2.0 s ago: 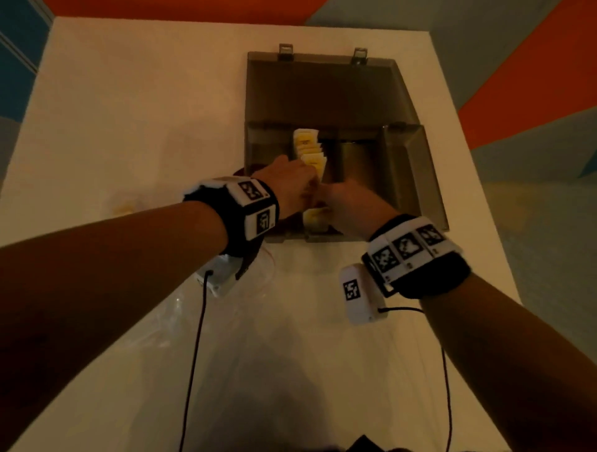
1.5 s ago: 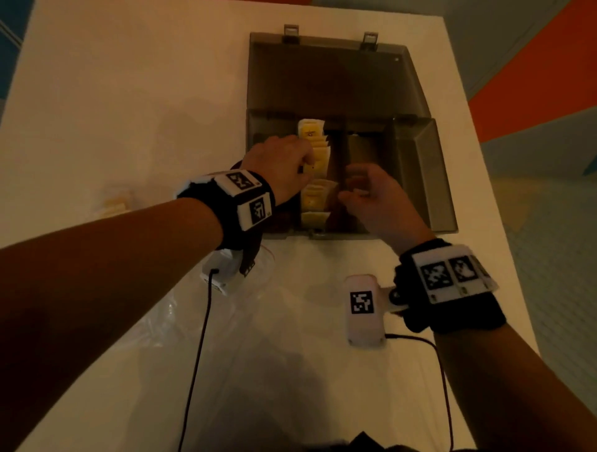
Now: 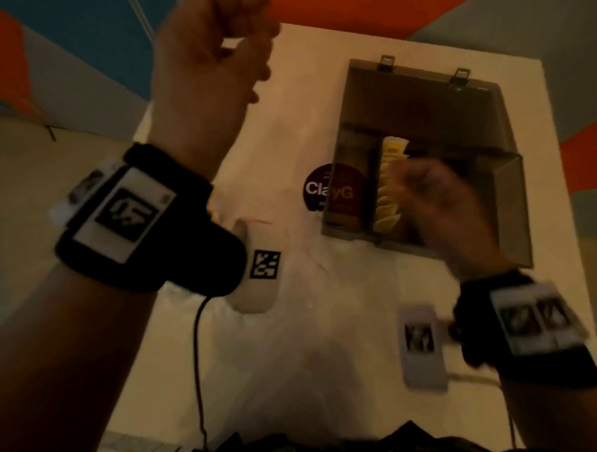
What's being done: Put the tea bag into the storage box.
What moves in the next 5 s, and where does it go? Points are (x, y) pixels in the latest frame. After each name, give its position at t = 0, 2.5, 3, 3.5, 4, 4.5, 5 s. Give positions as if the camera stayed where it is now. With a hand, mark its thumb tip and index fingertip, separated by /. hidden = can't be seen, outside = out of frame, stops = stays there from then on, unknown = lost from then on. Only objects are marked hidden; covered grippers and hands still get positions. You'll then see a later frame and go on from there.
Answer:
clear plastic bag: (257, 261) (246, 243) (242, 242) (250, 245) (264, 243) (273, 253) (291, 266)
bunch of yellow-tagged tea bags: hidden hidden hidden hidden (281, 282) (395, 210) (345, 161)
left hand: (258, 42)/(270, 20) (209, 262)/(206, 233) (209, 266)/(204, 242) (208, 262)/(207, 235) (204, 255)/(206, 231) (201, 241)/(206, 216) (299, 161)/(303, 122)

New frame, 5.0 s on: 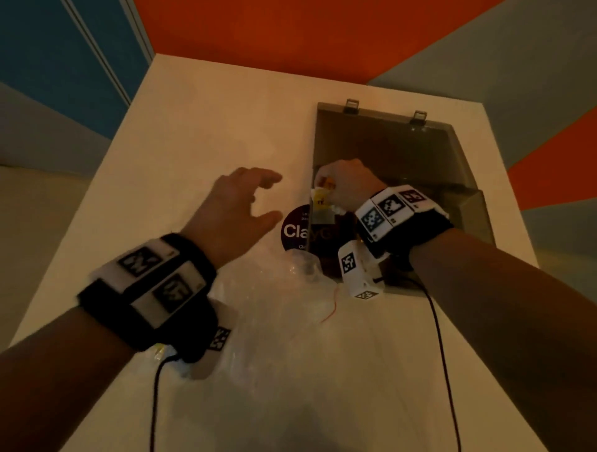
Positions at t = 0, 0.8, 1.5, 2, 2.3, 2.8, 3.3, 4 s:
bunch of yellow-tagged tea bags: (323, 203) (336, 185) (334, 183) (332, 183) (332, 182) (344, 177) (333, 189) (328, 190)
left hand: (280, 211)/(281, 172) (322, 200)/(320, 188) (319, 190)/(315, 181) (318, 194)/(313, 183) (319, 194)/(312, 184) (323, 184)/(313, 177) (329, 180)/(321, 174) (278, 172)/(280, 153)
right hand: (323, 191)/(314, 185) (335, 181)/(327, 167) (353, 176)/(356, 173) (345, 186)/(354, 175) (329, 191)/(339, 176) (356, 174)/(361, 175) (326, 195)/(335, 194) (318, 195)/(329, 202)

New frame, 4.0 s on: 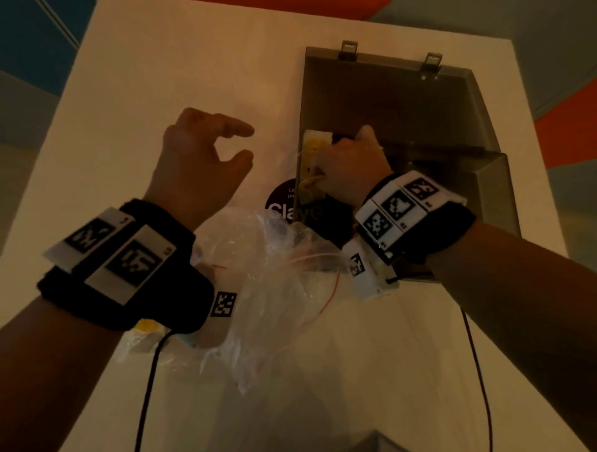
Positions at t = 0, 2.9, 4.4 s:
clear plastic bag: (257, 284) (211, 278) (233, 284)
yellow-tagged tea bag: hidden (208, 316) (312, 213)
left hand: (248, 144)/(250, 118) (86, 303)/(95, 310) (117, 301)/(128, 305)
right hand: (304, 169)/(319, 177) (231, 318)/(229, 301) (315, 203)/(322, 203)

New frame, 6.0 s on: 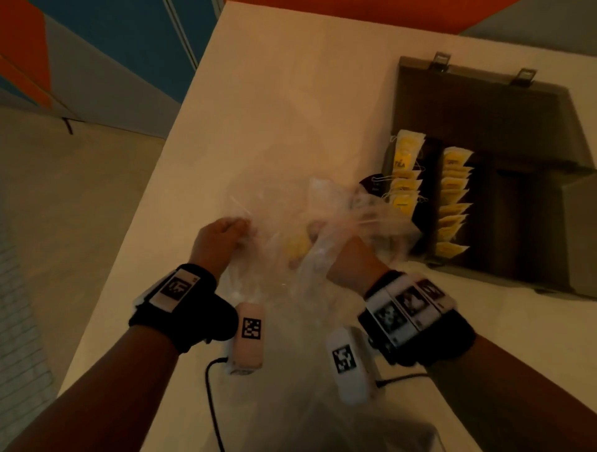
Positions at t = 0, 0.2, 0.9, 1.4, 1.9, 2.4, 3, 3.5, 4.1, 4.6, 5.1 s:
clear plastic bag: (312, 233) (266, 238) (309, 195) stops
yellow-tagged tea bag: (298, 247) (344, 263) (423, 220) (438, 232) (453, 219) (409, 218) (421, 212) (416, 197) (422, 205) (424, 192) (428, 196)
left hand: (245, 221)/(253, 222) (205, 219)/(213, 222) (437, 230)/(434, 225) (427, 224)/(428, 212) (412, 248)/(421, 238) (422, 194)/(435, 187) (427, 203)/(420, 158) (412, 206)/(409, 184) (412, 207)/(405, 189) (405, 188)/(402, 169) (415, 221)/(413, 172)
right hand: (311, 259)/(311, 248) (328, 285)/(337, 271) (406, 240)/(425, 224) (446, 218)/(448, 215) (458, 198)/(439, 201) (405, 209)/(410, 204) (407, 232)/(409, 184) (391, 210)/(421, 171) (411, 240)/(391, 233) (402, 220)/(389, 225) (434, 150)/(441, 141)

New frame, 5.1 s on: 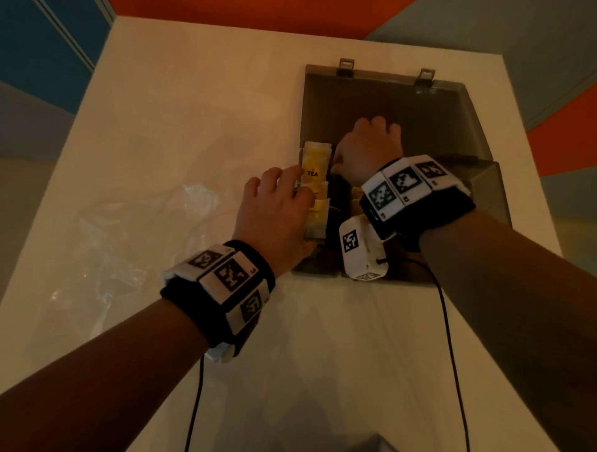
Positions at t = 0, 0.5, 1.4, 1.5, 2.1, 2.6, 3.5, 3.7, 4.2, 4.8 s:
yellow-tagged tea bag: (363, 266) (363, 266) (363, 266) (363, 266) (363, 266) (364, 271) (321, 246) stops
left hand: (318, 239)/(309, 188) (317, 230)/(308, 185) (314, 230)/(309, 166) (320, 233)/(312, 168) (287, 157)/(277, 66) (171, 219)/(122, 151) (177, 264)/(157, 193) (198, 264)/(181, 191) (194, 266)/(176, 203) (200, 272)/(194, 213)
right hand: (332, 162)/(340, 152) (314, 171)/(325, 165) (365, 146)/(353, 122) (367, 149)/(361, 126) (395, 180)/(358, 216) (367, 265)/(363, 260) (398, 211)/(402, 189) (368, 241)/(392, 209) (348, 227)/(386, 177) (387, 176)/(355, 192)

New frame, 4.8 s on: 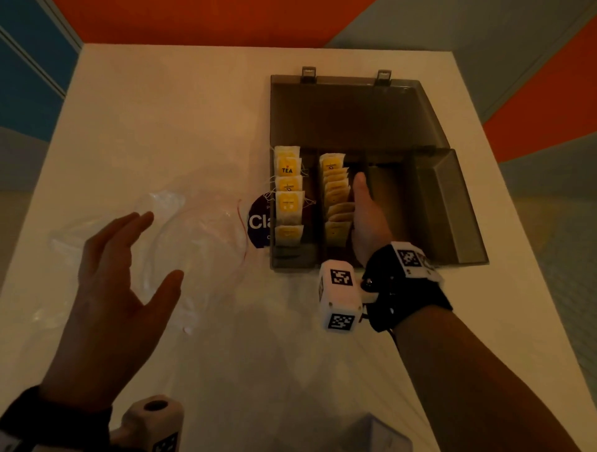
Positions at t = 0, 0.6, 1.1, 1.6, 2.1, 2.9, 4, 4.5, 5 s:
left hand: (181, 275)/(166, 218) (239, 238)/(237, 211) (279, 195)/(275, 183) (285, 207)/(284, 196) (283, 209)/(284, 190) (284, 199)/(279, 190) (283, 201)/(279, 193) (293, 206)/(291, 180) (288, 205)/(282, 172)
right hand: (352, 170)/(325, 189) (333, 155)/(332, 137) (288, 174)/(290, 174) (294, 161)/(298, 173) (308, 159)/(293, 158) (290, 157)/(290, 150) (289, 161)/(296, 141) (291, 159)/(292, 143) (277, 165)/(276, 156)

